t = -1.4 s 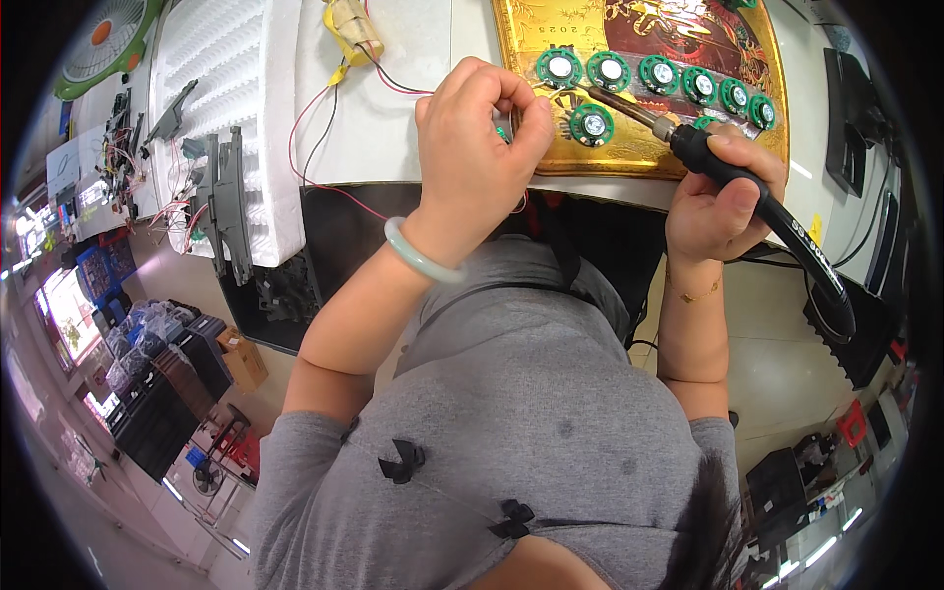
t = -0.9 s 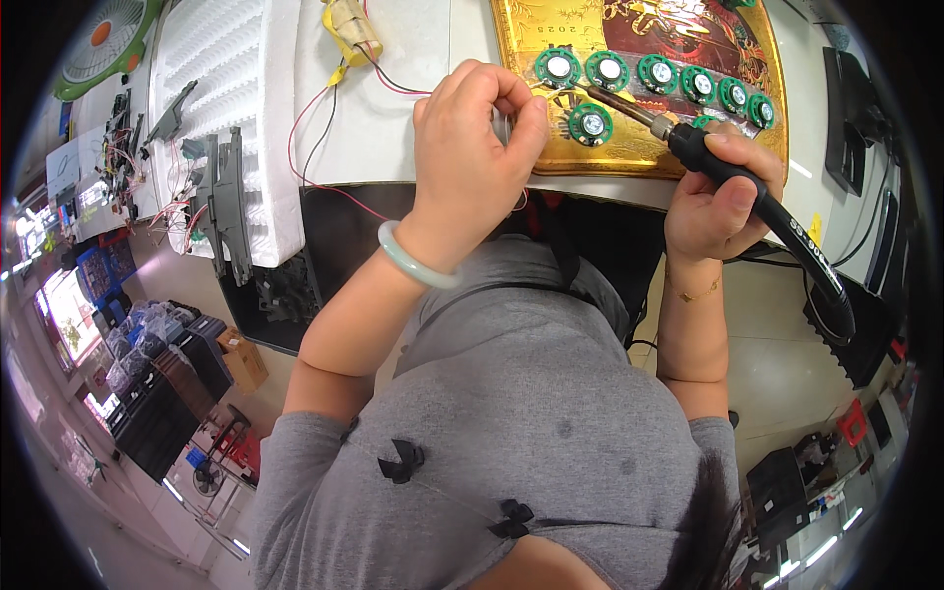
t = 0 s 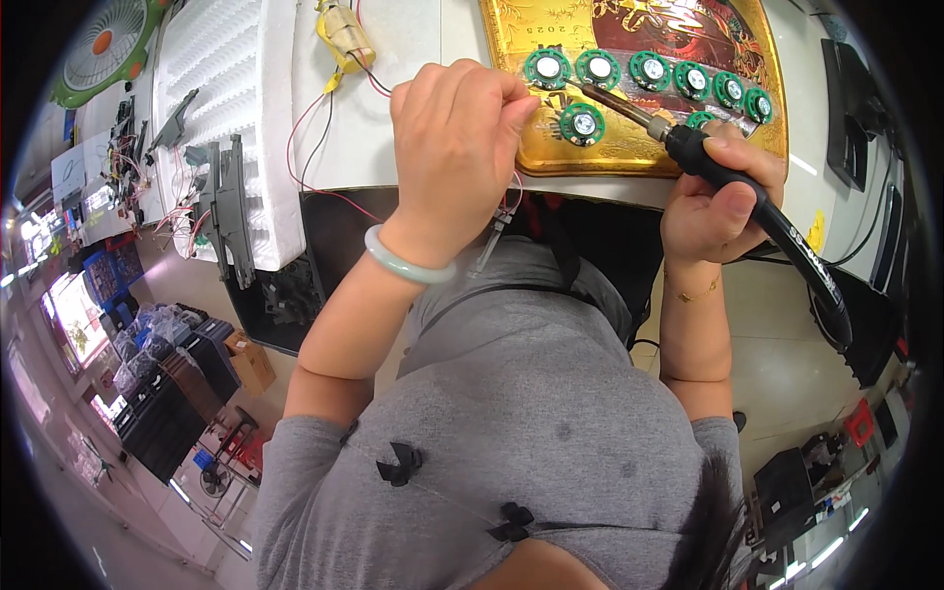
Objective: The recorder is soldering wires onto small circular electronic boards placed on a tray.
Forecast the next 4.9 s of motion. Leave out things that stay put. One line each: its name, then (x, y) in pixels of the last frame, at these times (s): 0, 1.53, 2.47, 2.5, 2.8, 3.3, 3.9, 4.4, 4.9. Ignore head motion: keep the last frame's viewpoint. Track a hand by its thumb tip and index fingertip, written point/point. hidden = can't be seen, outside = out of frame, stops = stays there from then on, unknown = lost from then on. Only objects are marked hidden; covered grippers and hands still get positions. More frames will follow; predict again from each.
gray plastic part with wired circuit board: (496, 230) (512, 216) (500, 230) (500, 230) (496, 234) (499, 231) (512, 213) (508, 212) (518, 207)
left hand: (525, 106)/(510, 106) (533, 99)/(521, 94) (531, 97)/(519, 93) (531, 97)/(519, 94) (533, 94)/(520, 90) (533, 99)/(520, 94) (518, 105)/(508, 109) (518, 101)/(509, 102) (538, 128)/(506, 101)
right hand: (747, 198)/(715, 138) (705, 178)/(689, 135) (725, 190)/(699, 134) (729, 192)/(700, 132) (737, 192)/(703, 126) (729, 191)/(702, 131) unknown

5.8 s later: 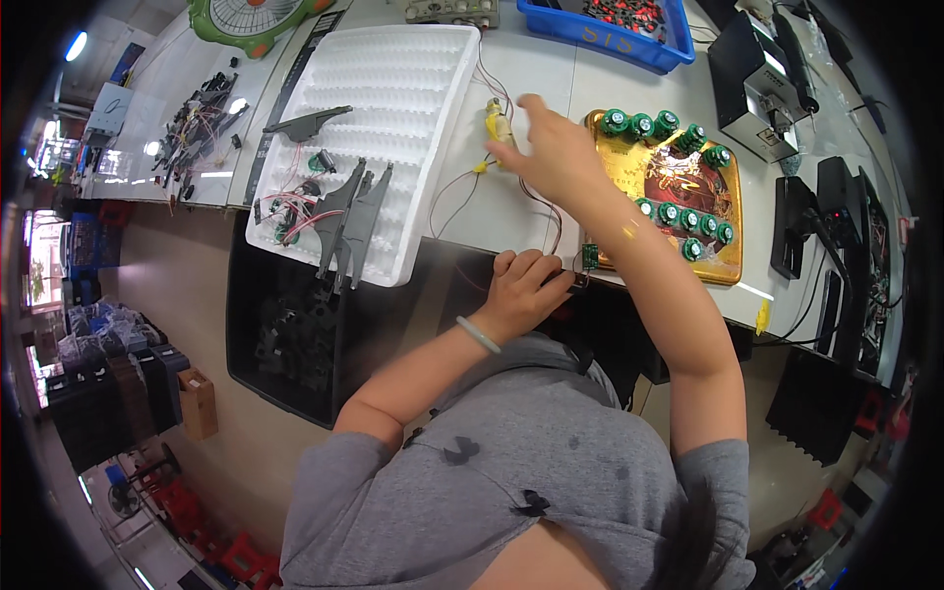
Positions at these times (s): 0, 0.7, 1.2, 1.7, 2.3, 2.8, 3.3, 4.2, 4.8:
yellow taped power test plug with wires: (499, 133) (837, 290) (863, 411) (641, 326) (638, 323) (623, 324) stops
gray plastic part with wired circuit board: (580, 279) (605, 288) (611, 295) (616, 283) (616, 280) (617, 278) (608, 294) stops
left hand: (562, 296)/(568, 279) (591, 293)/(603, 282) (607, 308)/(615, 290) (594, 278)/(598, 274) (595, 273)/(597, 263) (602, 290)/(602, 264) (599, 308)/(606, 281) (574, 282)/(588, 261) (579, 270)/(590, 260)
right hand: (514, 146)/(526, 114) (827, 338)/(814, 210) (847, 422)/(859, 357) (634, 347)/(645, 311) (622, 340)/(648, 299) (617, 334)/(632, 292) (627, 348)/(621, 307) (632, 339)/(623, 298) (626, 341)/(616, 300)

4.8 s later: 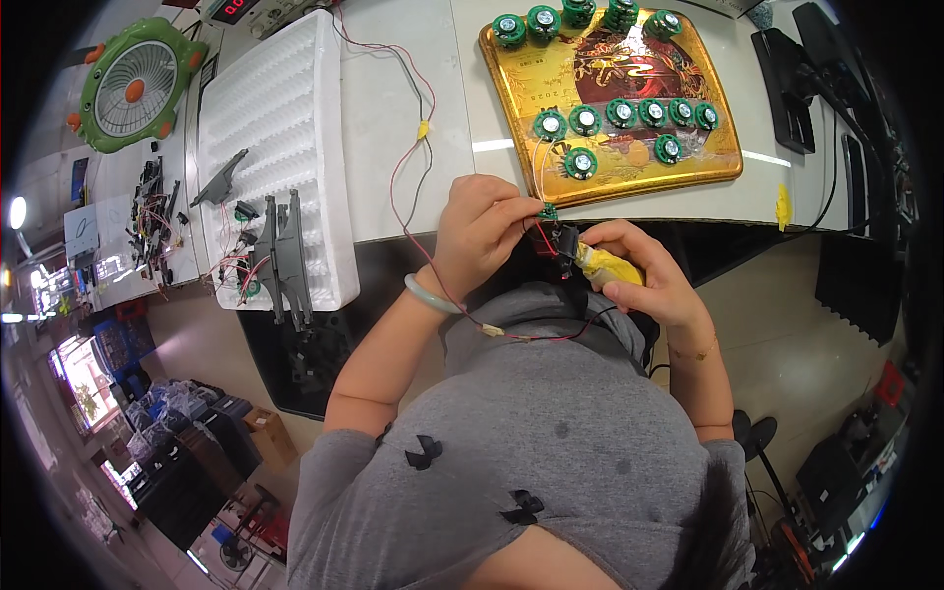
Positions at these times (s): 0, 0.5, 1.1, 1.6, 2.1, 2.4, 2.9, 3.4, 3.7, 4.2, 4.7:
yellow taped power test plug with wires: (608, 267) (594, 265) (600, 249) (601, 248) (603, 247) (600, 245) (596, 242) (597, 253) (597, 314) (595, 322) (591, 324)
small round green speaker: (550, 125) (550, 125) (550, 125) (550, 125) (550, 125) (550, 125) (550, 125) (547, 206) (541, 231) (524, 258) (488, 242)
gray plastic part with wired circuit board: (565, 245) (551, 245) (558, 241) (559, 237) (560, 238) (557, 239) (553, 232) (550, 244) (548, 316) stops
left hand: (531, 221)/(536, 208) (531, 228)/(544, 213) (527, 230)/(543, 213) (529, 230)/(545, 213) (525, 227)/(541, 210) (525, 226)/(541, 209) (518, 205)/(536, 191) (514, 201)/(508, 197) (525, 300)/(496, 284) (517, 320)/(477, 306) (503, 313)/(466, 302)
right hand: (607, 292)/(585, 244) (594, 291)/(573, 246) (602, 272)/(580, 232) unknown

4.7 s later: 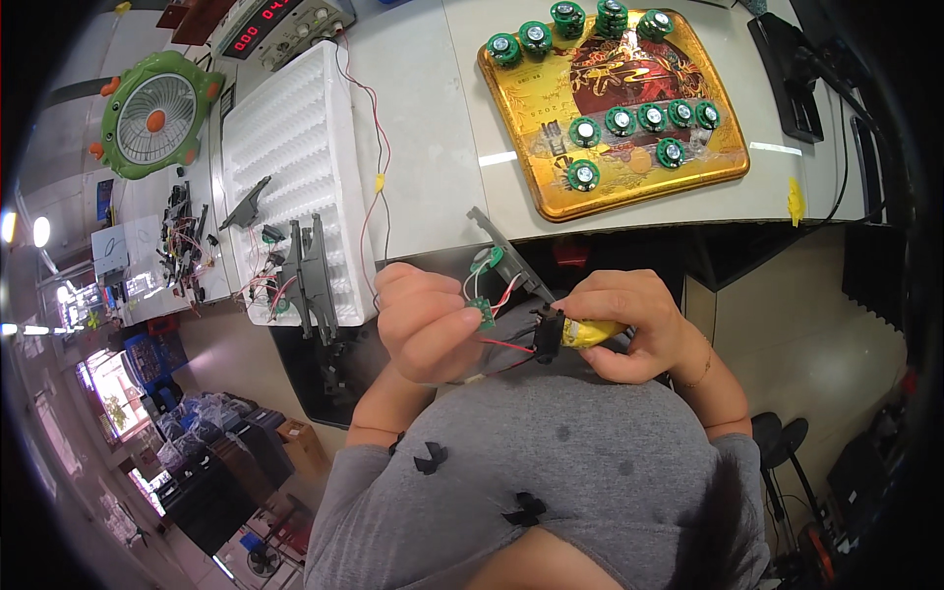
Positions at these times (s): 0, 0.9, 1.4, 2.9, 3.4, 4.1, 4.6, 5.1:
yellow taped power test plug with wires: (590, 332) (581, 314) (531, 309) (430, 65) (402, 61) stops
gray plastic part with wired circuit board: (546, 330) (532, 304) (494, 293) (446, 315) (325, 365) hidden hidden hidden
left hand: (506, 323)/(469, 315) (515, 338)/(501, 236) (507, 325)/(497, 263) (476, 331)/(460, 296) (300, 420)/(333, 316) (579, 210)/(553, 157) (541, 229)/(530, 204) (560, 215)/(557, 189)
right hand: (590, 348)/(562, 311) (574, 333)/(554, 283) (557, 333)/(534, 283) (413, 69)/(416, 51) (316, 204)/(306, 154) unknown

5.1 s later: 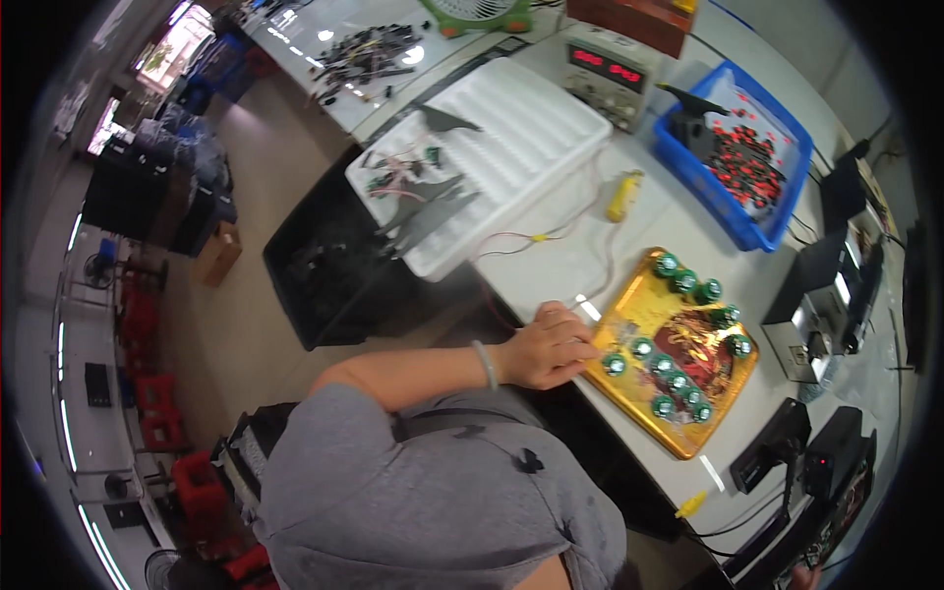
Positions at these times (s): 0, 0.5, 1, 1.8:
gray plastic part with wired circuit board: (444, 119) (444, 119) (447, 108) (516, 398)
left hand: (581, 366)/(599, 355) (440, 153)/(445, 143) (427, 85)/(427, 90) (481, 386)/(487, 389)

